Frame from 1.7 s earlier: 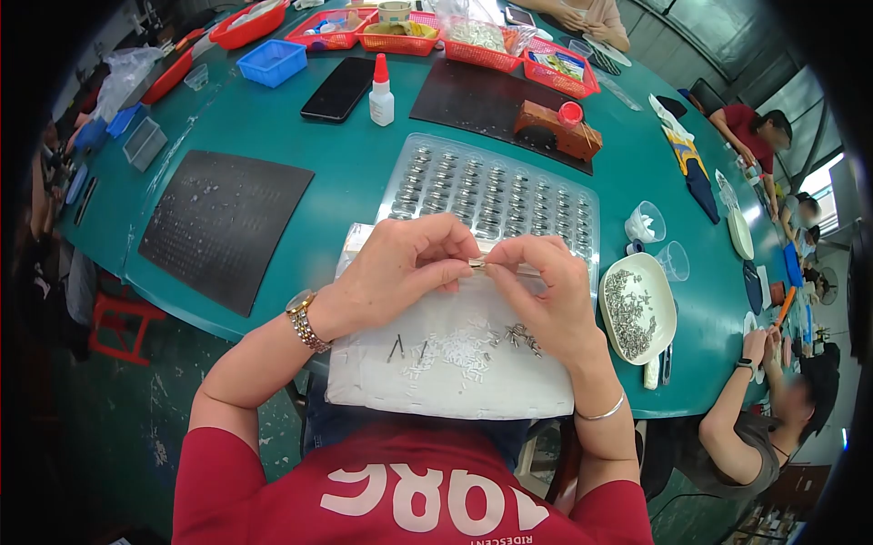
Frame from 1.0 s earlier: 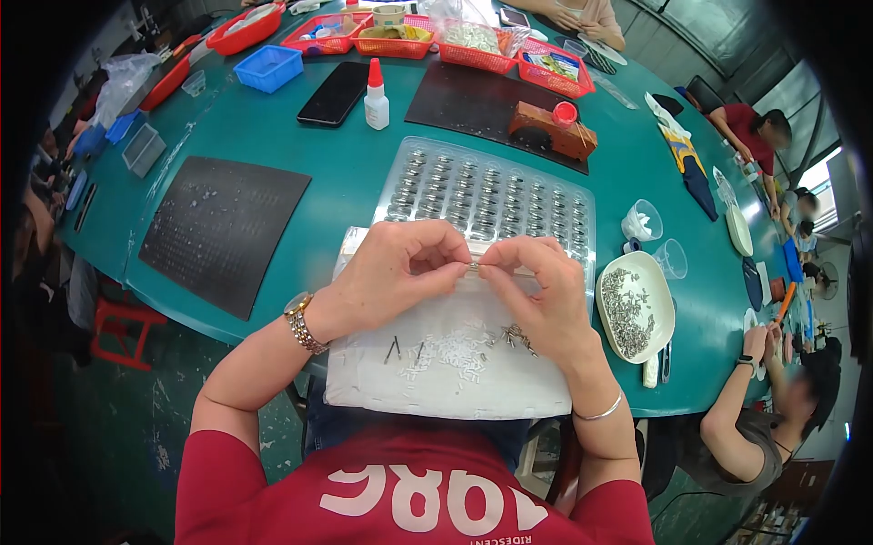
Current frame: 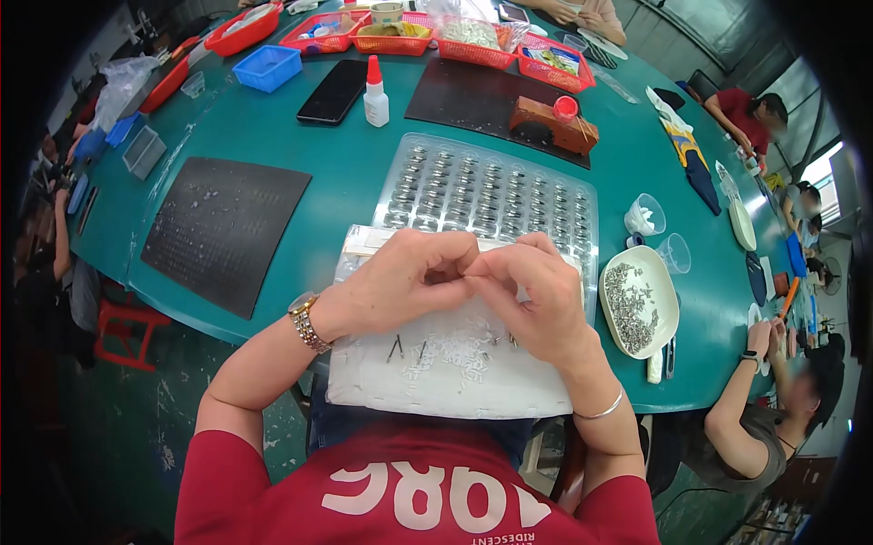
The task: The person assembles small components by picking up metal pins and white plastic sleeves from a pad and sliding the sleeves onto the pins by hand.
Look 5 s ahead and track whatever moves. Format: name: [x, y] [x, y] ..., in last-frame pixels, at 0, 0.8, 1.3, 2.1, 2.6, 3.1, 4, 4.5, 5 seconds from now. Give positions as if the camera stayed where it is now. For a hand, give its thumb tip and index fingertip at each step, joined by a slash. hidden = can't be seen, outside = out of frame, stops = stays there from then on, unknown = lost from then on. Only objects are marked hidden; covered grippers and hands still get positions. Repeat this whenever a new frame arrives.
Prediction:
thin metal pin: [464, 275] [474, 266] [473, 270] [574, 237] [558, 238] hidden hidden hidden hidden
thin metal pin: [400, 346] [400, 346] [400, 346] [400, 346] [400, 346] [400, 346] [410, 301] [464, 257] [471, 266]
left hand: [465, 287]/[459, 286] [457, 274]/[455, 273] [456, 277]/[455, 274] [460, 277]/[469, 263] [455, 255]/[460, 247] [386, 363]/[376, 344] [397, 313]/[395, 306] [459, 269]/[471, 255] [460, 272]/[468, 268]
right hand: [477, 281]/[480, 272] [490, 272]/[494, 264] [485, 277]/[490, 268] [575, 235]/[574, 235] [570, 233]/[570, 233] [549, 239]/[551, 238] [487, 323]/[489, 313] [482, 331]/[485, 319] [487, 311]/[485, 302]

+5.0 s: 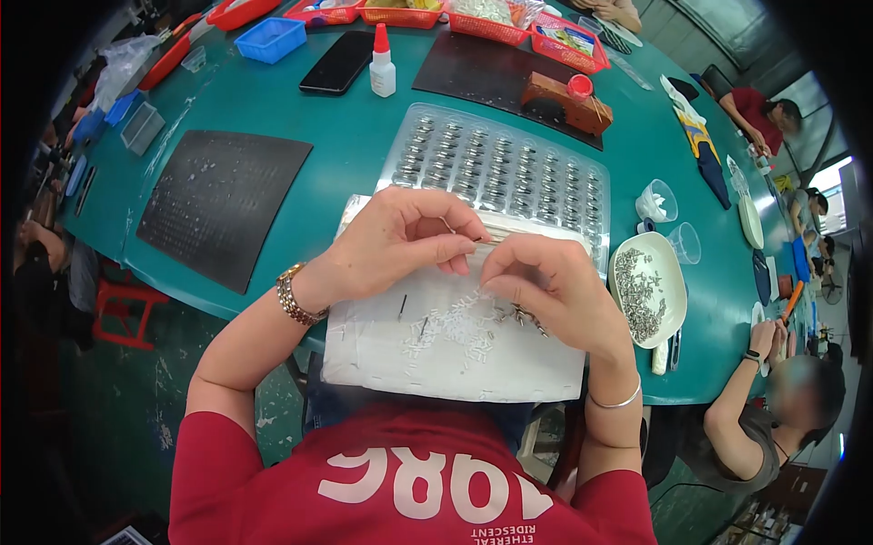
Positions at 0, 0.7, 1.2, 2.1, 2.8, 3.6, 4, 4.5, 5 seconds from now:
thin metal pin: [479, 241] [478, 247] [489, 249] [490, 249] [481, 250] [483, 260] stops
left hand: [467, 246]/[475, 243] [463, 255]/[468, 250] [462, 257]/[466, 251] [465, 260]/[458, 261] [473, 259]/[472, 255] [469, 264]/[472, 259] [462, 261]/[465, 256] stops
right hand: [495, 290]/[493, 280] [505, 250]/[494, 241] [505, 243]/[502, 235] [497, 252]/[500, 248] [509, 251]/[504, 237] [536, 275]/[534, 266] [496, 261]/[500, 248] [495, 266]/[487, 250] [501, 265]/[504, 256]

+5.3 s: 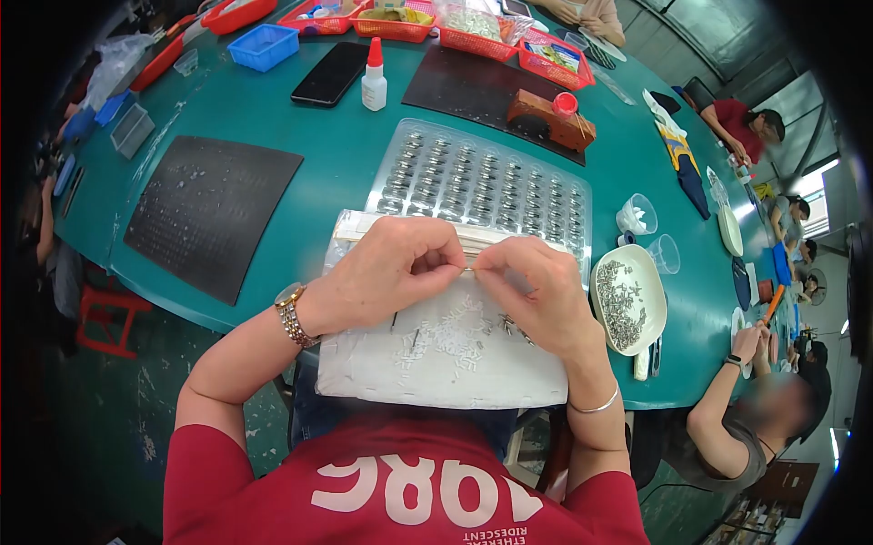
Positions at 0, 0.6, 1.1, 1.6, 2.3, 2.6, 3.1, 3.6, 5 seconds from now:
thin metal pin: [469, 268] [466, 273] [589, 239] [573, 242] [575, 241] hidden hidden hidden hidden
thin metal pin: [394, 320] [394, 320] [394, 320] [394, 320] [394, 320] [394, 320] [398, 315] hidden [449, 247]
left hand: [451, 271]/[447, 269] [455, 274]/[459, 261] [450, 275]/[472, 244] [450, 274]/[459, 268] [452, 276]/[461, 270] [452, 246]/[456, 240] [379, 328]/[376, 314] [397, 316]/[392, 306] [437, 251]/[443, 246]
right hand: [486, 276]/[488, 267] [477, 283]/[484, 277] [600, 240]/[600, 239] [585, 246]/[586, 246] [585, 241]/[586, 240] [585, 236]/[586, 231] [558, 231]/[561, 225] [479, 309]/[481, 300] [459, 268]/[468, 263]

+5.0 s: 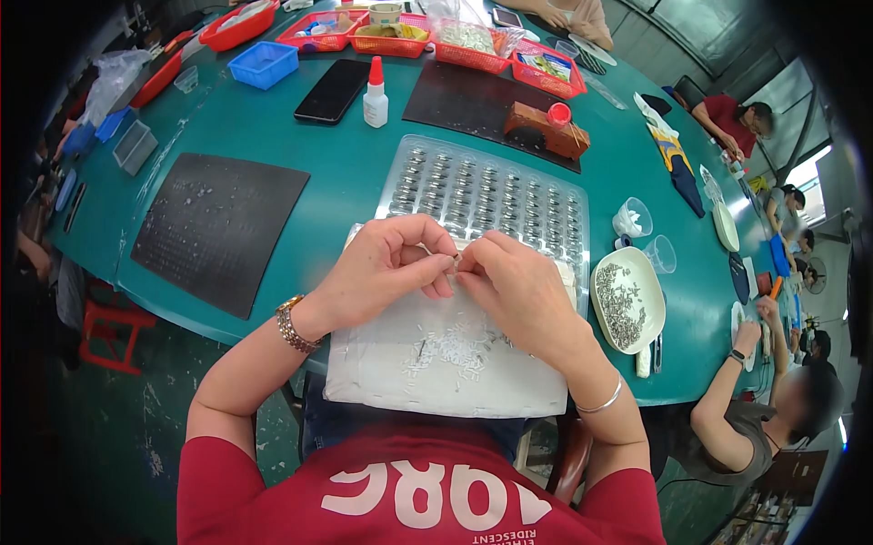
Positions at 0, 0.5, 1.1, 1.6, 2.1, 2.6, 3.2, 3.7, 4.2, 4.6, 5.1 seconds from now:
thin metal pin: [456, 258] [462, 266] [462, 270] [460, 269] [464, 275] [463, 278] [463, 275] [462, 272] [457, 277] [462, 269] [462, 277]
left hand: [445, 262]/[450, 257] [449, 272]/[454, 271] [452, 275]/[457, 275] [452, 274]/[455, 276] [456, 278]/[456, 276] [451, 283]/[454, 282] [450, 281]/[455, 280] [449, 278]/[454, 278] [450, 282]/[453, 285] [455, 277]/[456, 279] [449, 283]/[451, 284]
right hand: [466, 277]/[474, 272] [483, 262]/[478, 254] [470, 269]/[465, 264] [469, 270]/[466, 262] [490, 274]/[485, 263] [499, 337]/[505, 329] [482, 266]/[477, 252] [468, 275]/[465, 264] [476, 281]/[473, 273] stops

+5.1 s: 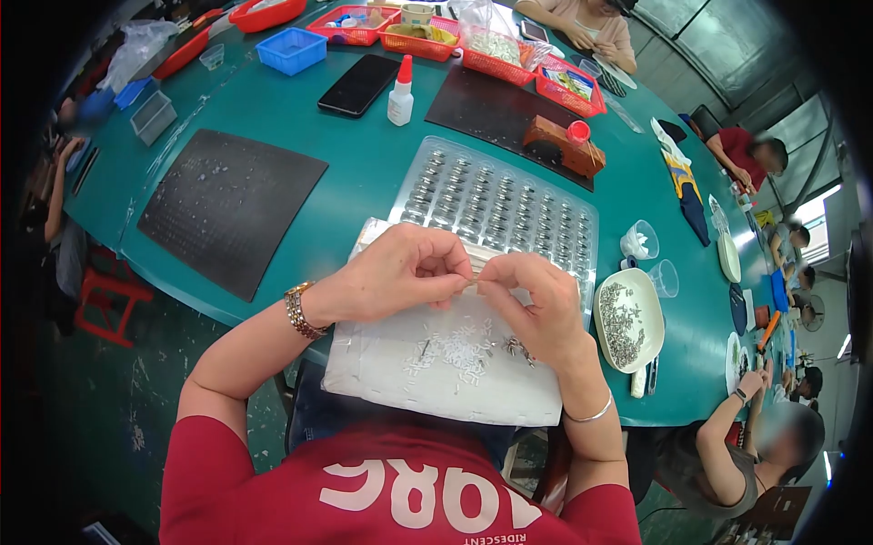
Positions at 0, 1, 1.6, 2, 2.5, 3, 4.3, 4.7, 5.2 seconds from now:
right hand: [484, 288]/[490, 280] [486, 281]/[492, 275] [482, 292]/[489, 288] [487, 285]/[493, 284] [485, 287]/[492, 286] [485, 286]/[494, 287] [493, 275]/[495, 274] [483, 281]/[489, 281] [499, 271]/[500, 271]

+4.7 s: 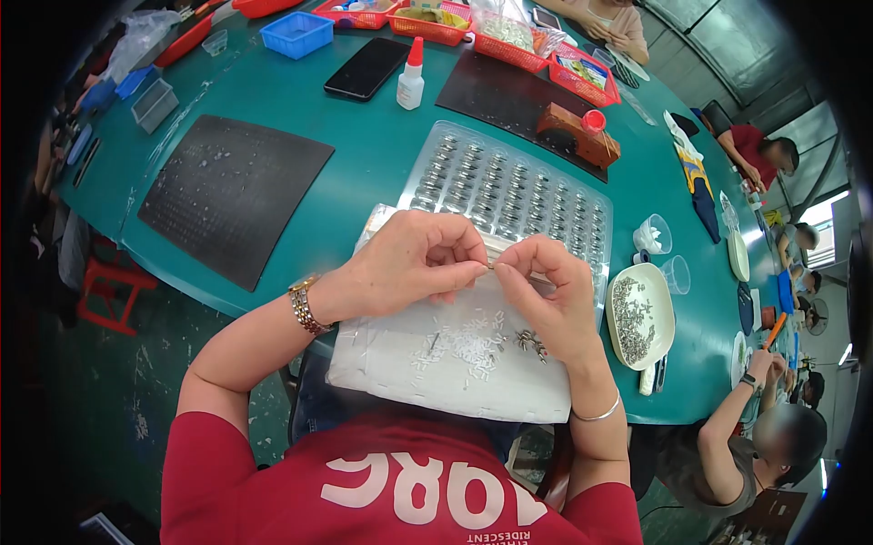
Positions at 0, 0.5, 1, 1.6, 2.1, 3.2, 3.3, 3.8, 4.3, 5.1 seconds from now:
right hand: [497, 274]/[502, 273] [513, 263]/[514, 263] [497, 281]/[501, 277] [492, 274]/[502, 265] [503, 267]/[508, 262] [499, 268]/[511, 267] [497, 268]/[512, 268] [491, 269]/[510, 268] stops

